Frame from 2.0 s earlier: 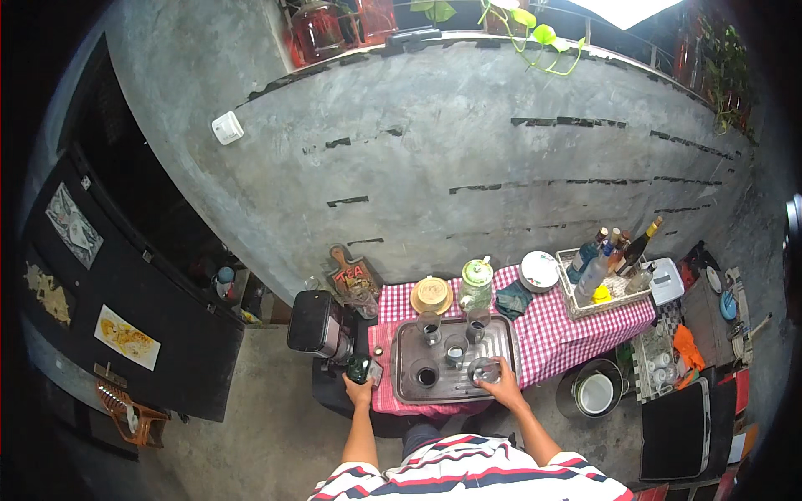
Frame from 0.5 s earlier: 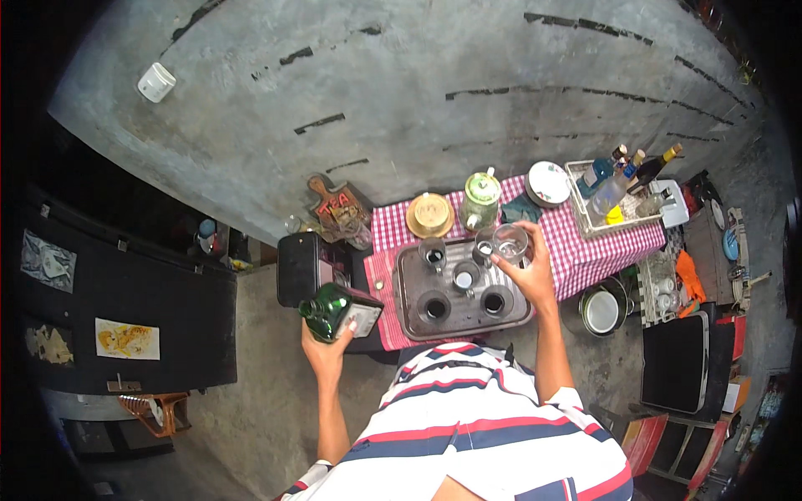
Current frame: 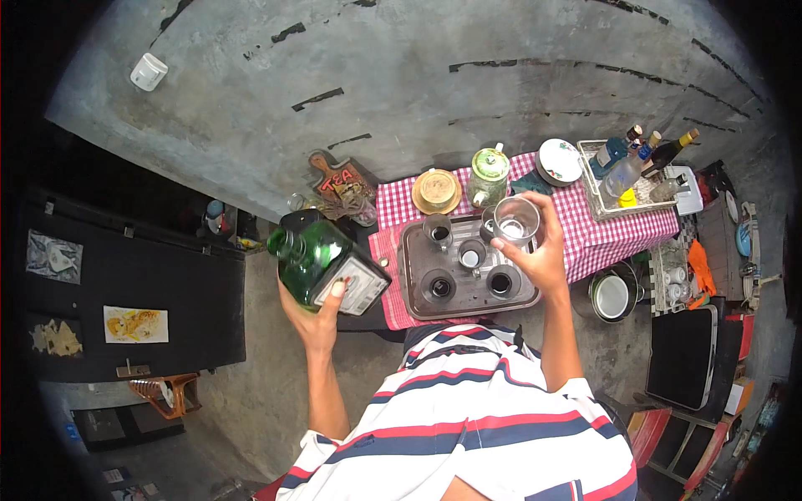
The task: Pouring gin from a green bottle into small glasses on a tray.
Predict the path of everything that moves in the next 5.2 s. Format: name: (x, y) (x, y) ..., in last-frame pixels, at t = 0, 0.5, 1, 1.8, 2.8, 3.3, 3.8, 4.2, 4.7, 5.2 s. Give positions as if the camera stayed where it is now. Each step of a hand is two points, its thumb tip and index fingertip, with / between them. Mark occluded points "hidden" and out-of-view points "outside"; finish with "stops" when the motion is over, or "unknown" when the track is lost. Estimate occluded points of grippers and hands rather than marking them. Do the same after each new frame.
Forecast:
green glass gin bottle: (326, 263) (363, 228) (398, 243) (412, 277) (412, 280) (410, 282) (408, 285) (405, 288) stops
clear drinking glass: (514, 222) (523, 212) (523, 226) (496, 251) (482, 260) (480, 262) (476, 265) stops
left hand: (338, 282)/(297, 254) (379, 247)/(345, 202) (415, 286)/(380, 228) (414, 322)/(395, 260) (404, 323)/(389, 265) (403, 323)/(389, 265) (400, 326)/(389, 268) (398, 329)/(387, 273) (394, 329)/(382, 275) (397, 326)/(381, 277)
right hand: (492, 242)/(518, 198) (497, 240)/(523, 179) (497, 260)/(519, 187) (475, 289)/(492, 218) (468, 286)/(480, 232) (465, 289)/(477, 235) (463, 292)/(473, 237) (460, 294)/(470, 239) stops

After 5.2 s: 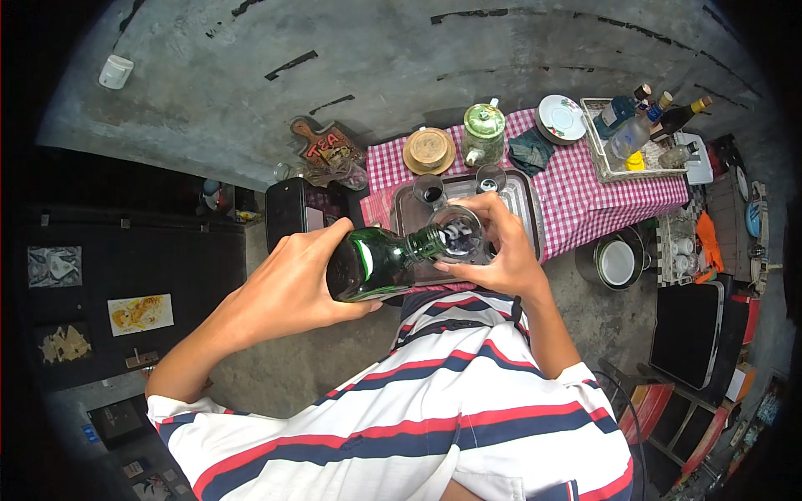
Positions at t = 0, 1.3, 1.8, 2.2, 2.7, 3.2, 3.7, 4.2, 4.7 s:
green glass gin bottle: (377, 262) (349, 229) (334, 245) (354, 209) (369, 168) stops
clear drinking glass: (457, 234) (530, 198) (522, 201) (529, 206) (538, 204) (554, 215) (565, 221) (543, 192) (515, 181)
left hand: (372, 304)/(354, 250) (369, 239)/(344, 210) (350, 244)/(328, 244) (374, 213)/(350, 215) (388, 175)/(365, 178) (388, 170)/(363, 173) (387, 179)/(358, 178) (403, 239)/(376, 229) (452, 267)/(420, 235)
right hand: (442, 266)/(450, 203) (498, 229)/(529, 164) (492, 232)/(521, 169) (499, 235)/(535, 178) (509, 231)/(551, 181) (524, 239)/(567, 191) (537, 240)/(578, 197) (523, 205)/(547, 173) (505, 191)/(516, 162)

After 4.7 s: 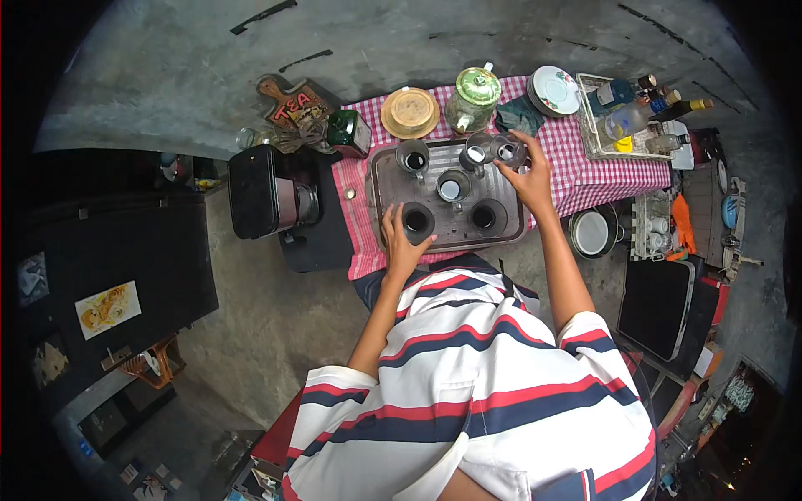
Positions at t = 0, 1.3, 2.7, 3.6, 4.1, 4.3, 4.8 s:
clear drinking glass: (509, 153) (498, 139) (492, 138) stops
right hand: (498, 162)/(511, 133) (498, 153)/(498, 123) (495, 151)/(490, 122) (495, 154)/(484, 125) stops

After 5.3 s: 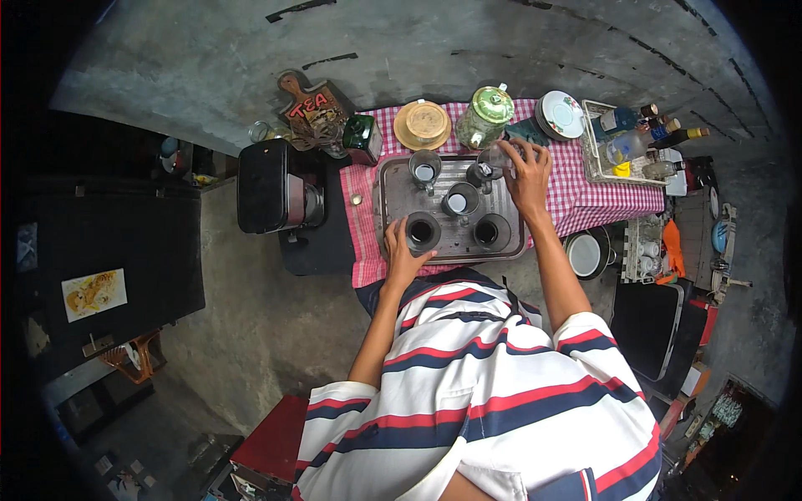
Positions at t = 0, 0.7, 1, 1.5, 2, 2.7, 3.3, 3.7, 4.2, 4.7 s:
clear drinking glass: (497, 157) (501, 162) (516, 168) (514, 194) (512, 206) (529, 210) (526, 198) (515, 201) (498, 202) (504, 206)
left hand: (434, 254)/(404, 216) (434, 254)/(402, 216) (429, 253)/(398, 218) (427, 253)/(390, 223) (400, 257)/(371, 240) (399, 246)/(380, 236) (393, 241)/(375, 235) (391, 235)/(372, 226) (381, 174)/(348, 159) (384, 150)/(345, 139)
right hand: (506, 170)/(498, 143) (494, 168)/(513, 149) (502, 166)/(524, 160) (498, 194)/(522, 186) (496, 206)/(520, 200) (514, 209)/(538, 204) (511, 196)/(537, 192) (495, 201)/(523, 193) (481, 204)/(510, 195) (485, 204)/(513, 197)

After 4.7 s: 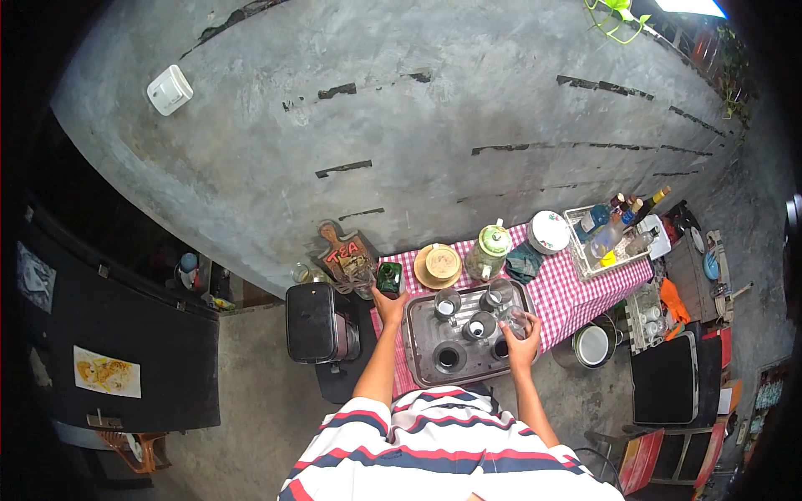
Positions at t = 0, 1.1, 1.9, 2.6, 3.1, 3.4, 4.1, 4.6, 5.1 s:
green glass gin bottle: (391, 279) (386, 281) (368, 277) (381, 321) (417, 349) (431, 357) (434, 357) (448, 361) (444, 366)
clear drinking glass: (516, 323) (527, 319) (526, 293) (503, 299) (501, 317) (505, 324) (492, 334) (496, 340) (493, 343)
left hand: (408, 290)/(372, 281) (397, 289)/(369, 287) (385, 284)/(351, 266) (383, 335)/(363, 289) (410, 378)/(387, 319) (411, 395)/(394, 331) (401, 394)/(389, 339) (410, 401)/(397, 347) (407, 404)/(396, 350)
right hand: (501, 325)/(522, 314) (511, 320)/(534, 311) (511, 299)/(538, 277) (483, 325)/(517, 267) (479, 350)/(512, 282) (481, 360)/(513, 291) (475, 361)/(500, 309) (480, 364)/(506, 316) (478, 367)/(503, 319)

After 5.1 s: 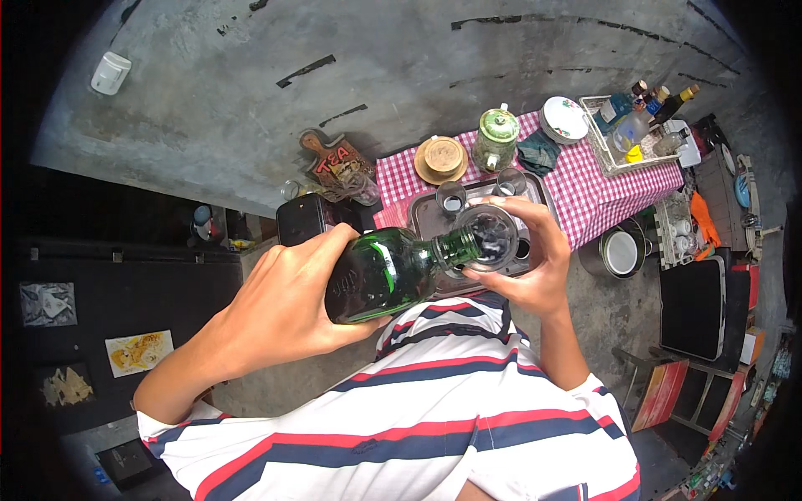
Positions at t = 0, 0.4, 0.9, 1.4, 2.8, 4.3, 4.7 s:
green glass gin bottle: (390, 269) (385, 271) (383, 272) (389, 266) (369, 274) (383, 274) (385, 284)
clear drinking glass: (485, 238) (480, 240) (476, 238) (479, 229) (549, 206) (516, 218) (512, 217)
left hand: (375, 322)/(354, 254) (370, 325)/(349, 256) (368, 323)/(347, 258) (382, 313)/(355, 252) (384, 279)/(358, 274) (398, 276)/(369, 275) (401, 285)/(371, 286)
right hand: (469, 270)/(495, 206) (464, 273)/(490, 207) (461, 272)/(485, 205) (464, 265)/(484, 198) (526, 228)/(560, 178) (509, 230)/(519, 202) (508, 231)/(513, 203)

